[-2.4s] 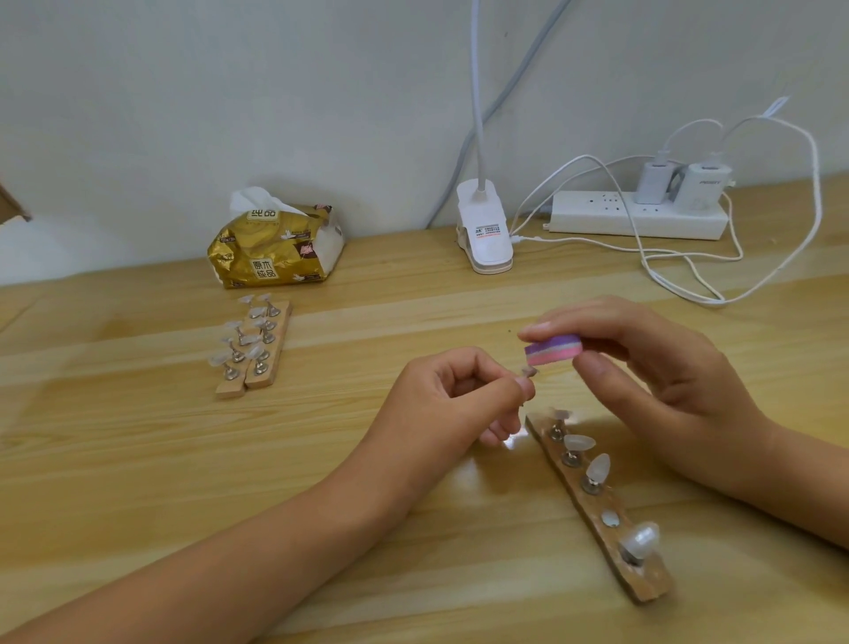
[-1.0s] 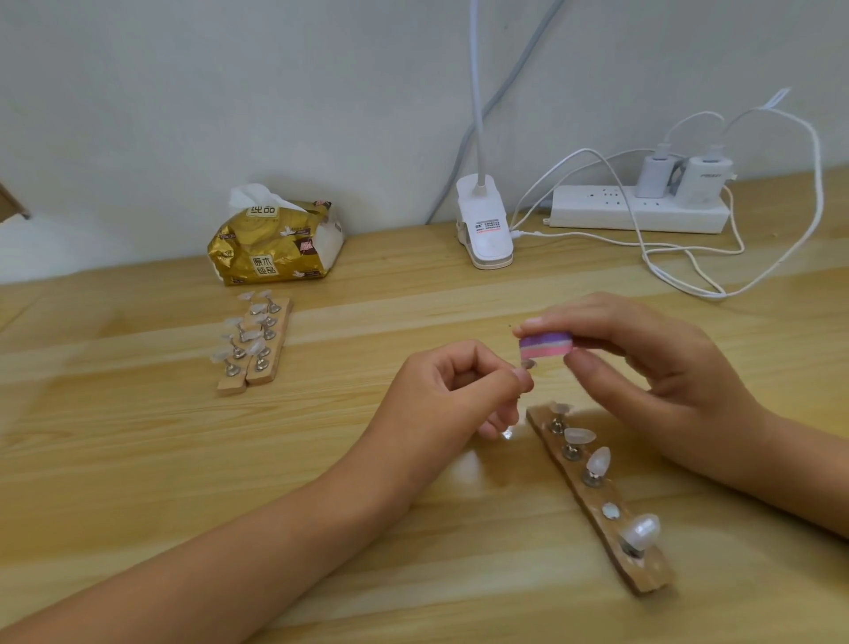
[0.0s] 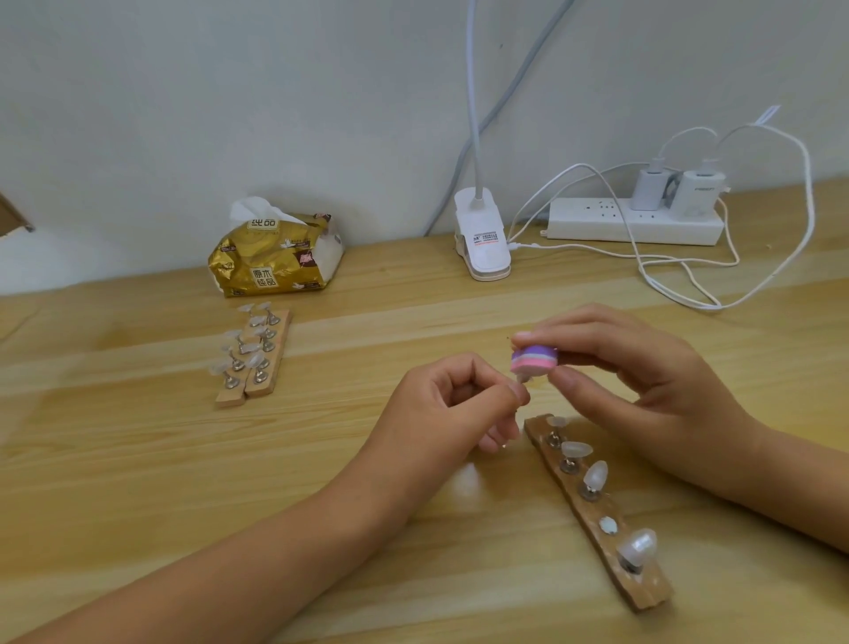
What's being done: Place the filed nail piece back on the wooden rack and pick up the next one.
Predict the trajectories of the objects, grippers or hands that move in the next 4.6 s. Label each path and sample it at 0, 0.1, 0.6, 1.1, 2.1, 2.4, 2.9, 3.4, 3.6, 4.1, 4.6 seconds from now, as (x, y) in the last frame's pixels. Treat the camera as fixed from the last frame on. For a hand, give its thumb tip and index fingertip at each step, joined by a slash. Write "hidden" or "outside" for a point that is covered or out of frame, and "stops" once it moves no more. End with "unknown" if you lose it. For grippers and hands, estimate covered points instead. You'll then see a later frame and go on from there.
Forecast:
right hand: (545, 363)/(522, 335) (552, 361)/(528, 330) (555, 368)/(523, 335) (548, 364)/(521, 335) (542, 361)/(518, 334) (550, 366)/(529, 329) (546, 371)/(526, 337) (548, 369)/(531, 330) (548, 371)/(530, 335) (551, 369)/(530, 333) (552, 362)/(540, 327)

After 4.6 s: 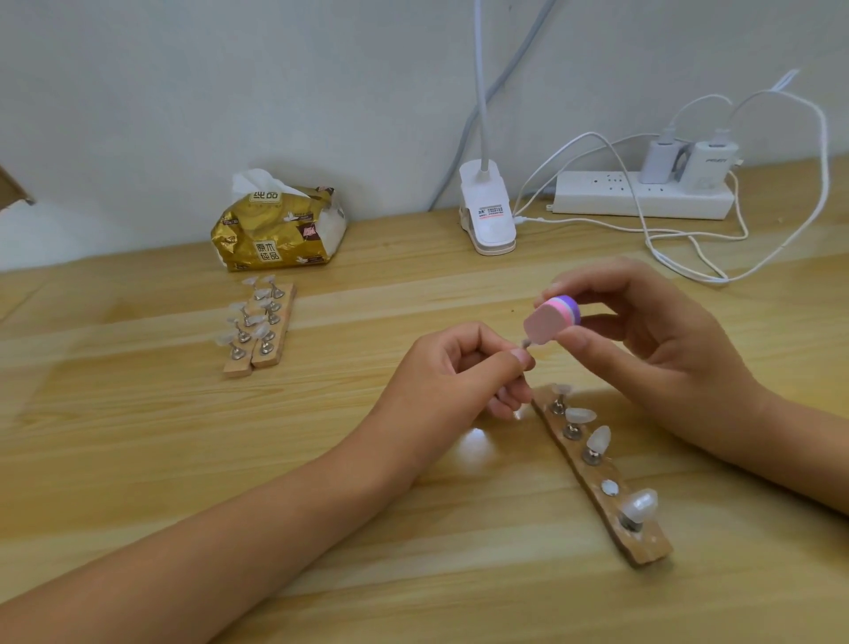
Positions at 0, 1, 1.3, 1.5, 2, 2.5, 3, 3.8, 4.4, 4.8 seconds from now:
right hand: (558, 328)/(546, 295) (553, 336)/(543, 299) (557, 336)/(545, 297) (572, 318)/(558, 284) (548, 329)/(536, 301) (558, 335)/(543, 298) (558, 328)/(547, 290) (554, 326)/(539, 293) (548, 331)/(541, 298) (551, 347)/(551, 312)

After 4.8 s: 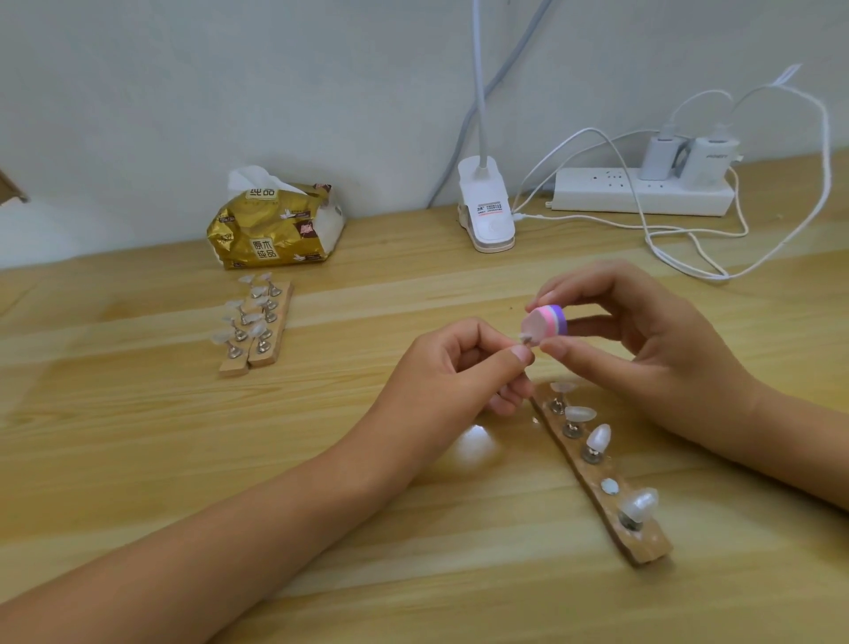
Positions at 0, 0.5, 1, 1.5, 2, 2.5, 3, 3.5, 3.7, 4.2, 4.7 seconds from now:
pink and purple nail buffer: (544, 324) (552, 325) (537, 330) (551, 327) (541, 326) (546, 317) (546, 321) (533, 325) (533, 323) (541, 323) (564, 301)
left hand: (527, 354)/(527, 368) (527, 354)/(531, 368) (523, 353)/(530, 369) (525, 356)/(530, 370) (525, 355)/(533, 368) (530, 361)/(533, 372) (528, 358)/(530, 373) (531, 361)/(531, 375) (526, 356)/(529, 368) (523, 349)/(525, 362) (528, 350)/(530, 340)
right hand: (550, 345)/(550, 309) (553, 337)/(551, 300) (535, 344)/(534, 308) (548, 341)/(544, 301) (543, 338)/(536, 300) (561, 319)/(532, 292) (557, 324)/(525, 296) (551, 327)/(522, 302) (555, 327)/(524, 300) (554, 331)/(533, 294) (577, 309)/(567, 271)

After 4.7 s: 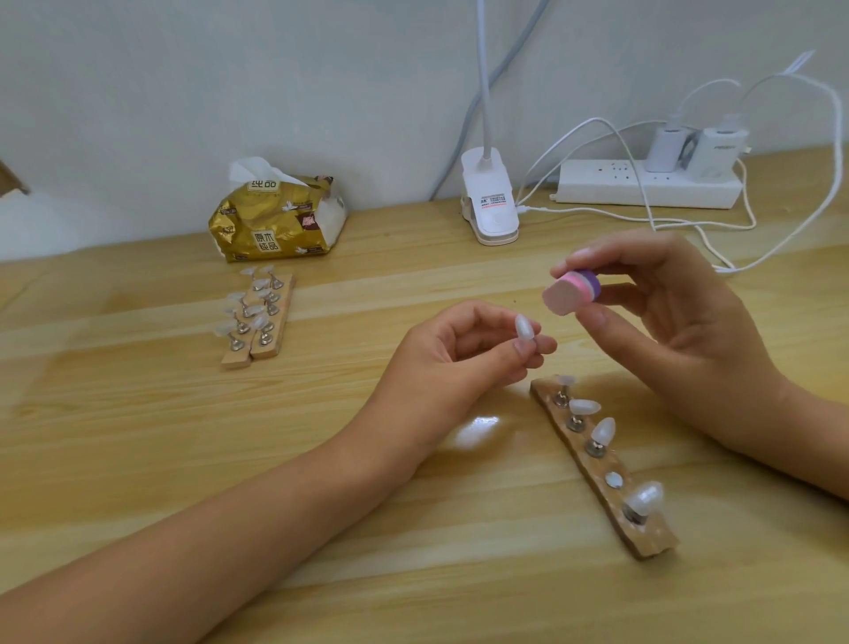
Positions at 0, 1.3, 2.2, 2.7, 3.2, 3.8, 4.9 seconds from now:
pink and purple nail buffer: (570, 292) (557, 323) (556, 318) (561, 309) (551, 318) (553, 319) (570, 312)
slim false nail on metal stand: (524, 328) (530, 327) (536, 332) (535, 333) (535, 338) (532, 337) (542, 336)
left hand: (533, 343)/(535, 332) (537, 344)/(533, 349) (553, 347)/(539, 363) (554, 349)/(542, 360) (548, 354)/(540, 364) (549, 350)/(532, 360) (554, 356)/(544, 358)
right hand: (583, 300)/(573, 262) (558, 335)/(552, 297) (564, 328)/(549, 294) (568, 326)/(550, 290) (555, 334)/(547, 289) (565, 334)/(555, 294) (585, 304)/(568, 278)

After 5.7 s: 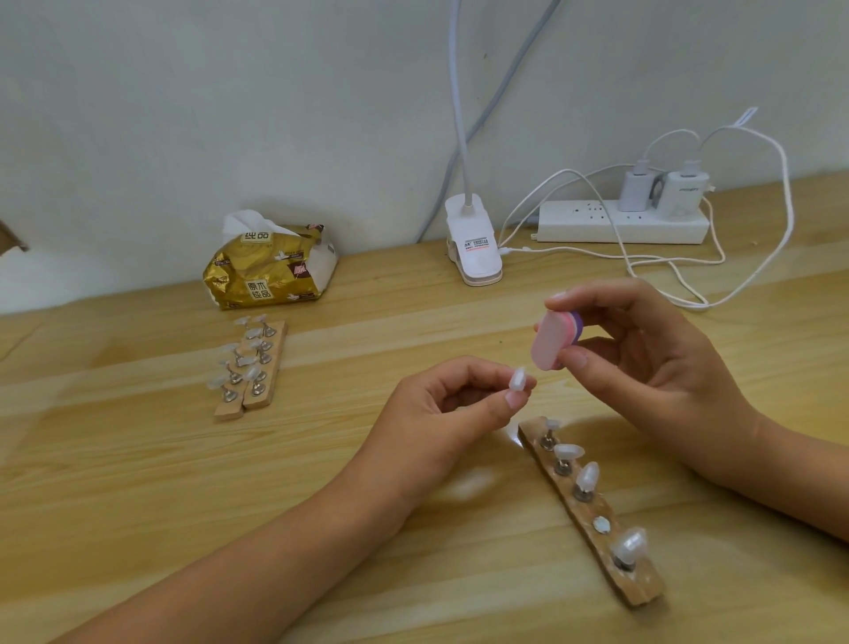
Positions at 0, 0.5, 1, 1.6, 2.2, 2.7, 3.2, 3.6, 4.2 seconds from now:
pink and purple nail buffer: (556, 339) (554, 336) (547, 332) (532, 365) (533, 366) (526, 369) stops
slim false nail on metal stand: (517, 381) (517, 377) (505, 364) (514, 376) (515, 379) (521, 385) stops
left hand: (528, 396)/(534, 383) (522, 396)/(528, 384) (500, 379)/(527, 375) (517, 383)/(528, 391) (517, 385)/(522, 397) (515, 393)/(527, 405) (514, 398)/(531, 409) (513, 393)/(529, 405) (516, 390)/(528, 406)
right hand: (566, 343)/(548, 298) (566, 343)/(552, 295) (558, 345)/(531, 296) (553, 364)/(517, 338) (550, 367)/(514, 345) (542, 365)/(507, 342) (543, 364)/(507, 351) (540, 371)/(509, 352) (540, 362)/(509, 345)

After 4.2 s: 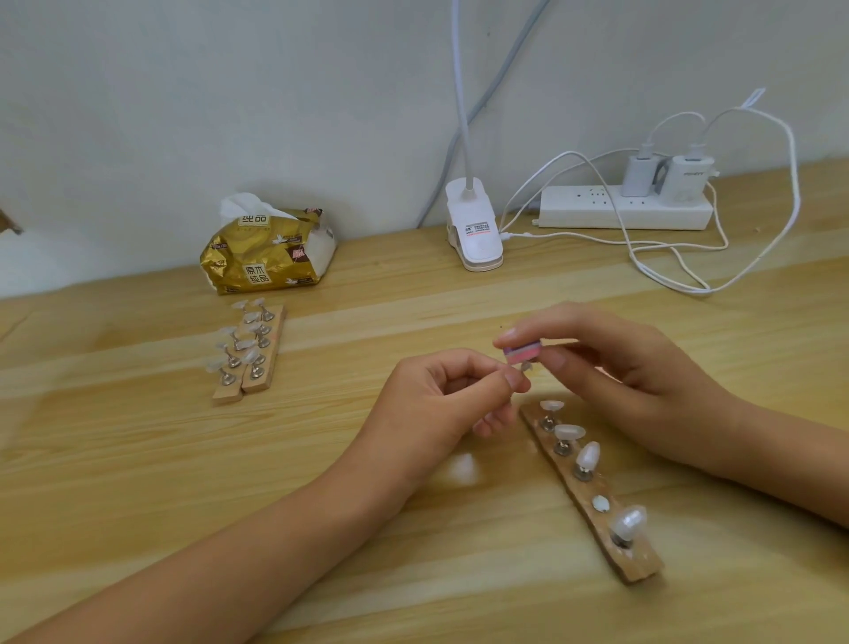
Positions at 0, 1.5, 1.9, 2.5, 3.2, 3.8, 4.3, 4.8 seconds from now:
pink and purple nail buffer: (523, 352) (547, 319) (550, 312) (548, 315) (549, 311) (547, 316) (550, 314) (553, 308)
slim false nail on metal stand: (524, 367) (510, 347) (573, 412) (636, 500) (655, 493) stops
large false nail on metal stand: (627, 524) (627, 524) (627, 524) (627, 524) (627, 524) (627, 524) (672, 592) (611, 498)
wooden nail rack strip: (590, 490) (590, 490) (590, 490) (590, 490) (604, 485) (620, 483) (624, 533) (581, 466)
left hand: (517, 373)/(529, 388) (510, 364)/(523, 363) (576, 427)/(573, 422) (616, 486)/(624, 484) (628, 529)/(635, 512) (652, 559)/(669, 512) (658, 606)/(638, 568) (621, 520)/(601, 496)
right hand: (541, 344)/(510, 327) (550, 312)/(550, 300) (567, 300)/(555, 288) (564, 299)/(555, 290) (570, 295)/(556, 286) (569, 299)/(555, 290) (573, 297)/(558, 287) (574, 291)/(562, 284)

